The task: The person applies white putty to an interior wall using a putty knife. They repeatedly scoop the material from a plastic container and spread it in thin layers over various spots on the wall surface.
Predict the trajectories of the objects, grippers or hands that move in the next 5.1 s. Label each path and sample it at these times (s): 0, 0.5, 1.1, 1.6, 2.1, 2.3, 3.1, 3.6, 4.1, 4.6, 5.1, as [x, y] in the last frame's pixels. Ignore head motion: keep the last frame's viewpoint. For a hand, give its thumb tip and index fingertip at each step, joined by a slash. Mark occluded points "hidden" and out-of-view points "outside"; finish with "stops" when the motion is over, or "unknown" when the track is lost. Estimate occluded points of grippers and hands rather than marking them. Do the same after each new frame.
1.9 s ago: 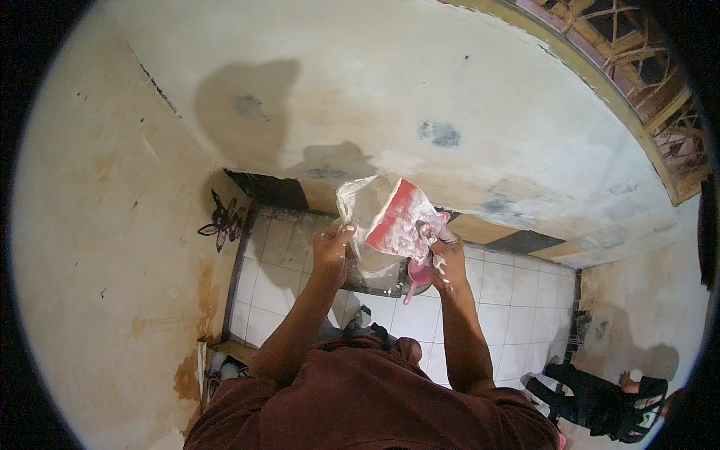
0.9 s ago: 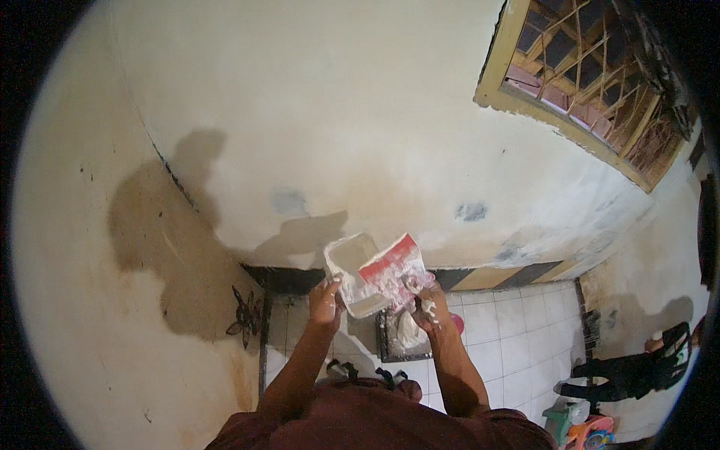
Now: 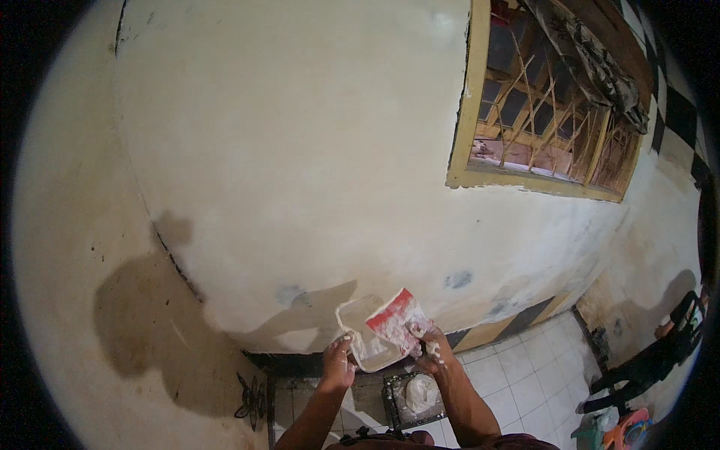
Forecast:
red putty knife: [399, 322] [448, 163] [451, 67] outside outside outside outside outside outside outside outside
clear plastic putty container: [368, 333] [354, 324] [336, 338] [319, 340] [316, 334] [317, 337] [307, 350] [316, 350] [315, 353] [302, 355] [303, 351]
left hand: [351, 342]/[352, 337] [333, 332]/[338, 328] [313, 345]/[322, 342] [299, 353]/[309, 350] [296, 355]/[306, 350] [297, 356]/[307, 352] [295, 364]/[304, 357] [293, 365]/[304, 358] [293, 368]/[303, 360] [287, 368]/[298, 361] [283, 370]/[293, 363]
right hand: [412, 328]/[407, 320] [466, 188]/[460, 174] [449, 97]/[458, 67] outside outside outside outside outside outside outside outside

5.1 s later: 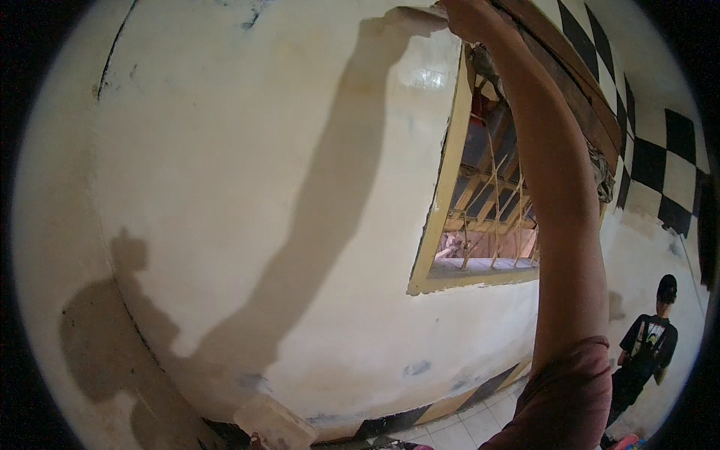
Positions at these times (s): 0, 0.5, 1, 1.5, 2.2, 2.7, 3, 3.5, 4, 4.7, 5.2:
red putty knife: [429, 9] [415, 14] [435, 1] [418, 33] [437, 30] [427, 104] [436, 8] [428, 81] [390, 80] [423, 66] [434, 40]
right hand: [461, 19]/[448, 12] [450, 25]/[445, 16] outside [449, 50]/[436, 35] [468, 60]/[452, 45] [459, 118]/[438, 98] [459, 29]/[457, 24] [450, 105]/[441, 88] [417, 89]/[414, 83] [450, 75]/[437, 55] [449, 52]/[448, 43]

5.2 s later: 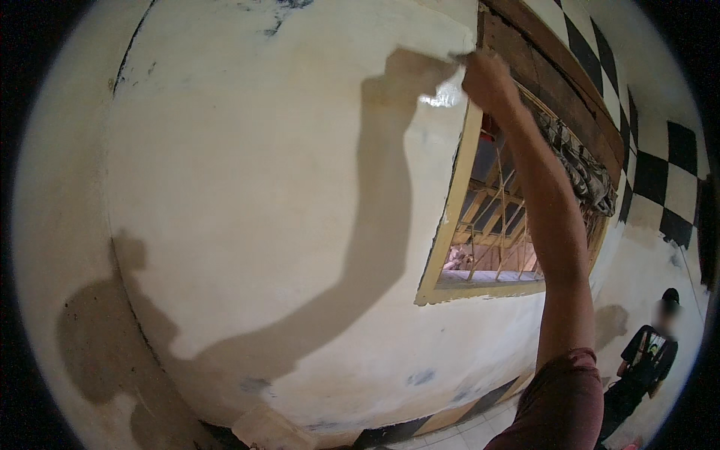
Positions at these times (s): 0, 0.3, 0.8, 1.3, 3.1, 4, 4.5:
red putty knife: [446, 54] [449, 9] [457, 43] [438, 18] [421, 371] [379, 40] [426, 54]
clear plastic putty container: [273, 433] [269, 435] [270, 436] [264, 441] [364, 443] [289, 418] [256, 402]
left hand: [254, 447]/[261, 441] [253, 449]/[261, 443] outside/[258, 444] outside/[254, 447] outside [234, 431]/[244, 431] [247, 430]/[256, 428]
right hand: [460, 67]/[459, 58] [473, 23]/[474, 20] [481, 74]/[466, 55] [464, 40]/[457, 29] [437, 371]/[430, 366] [409, 48]/[390, 34] [447, 54]/[423, 46]

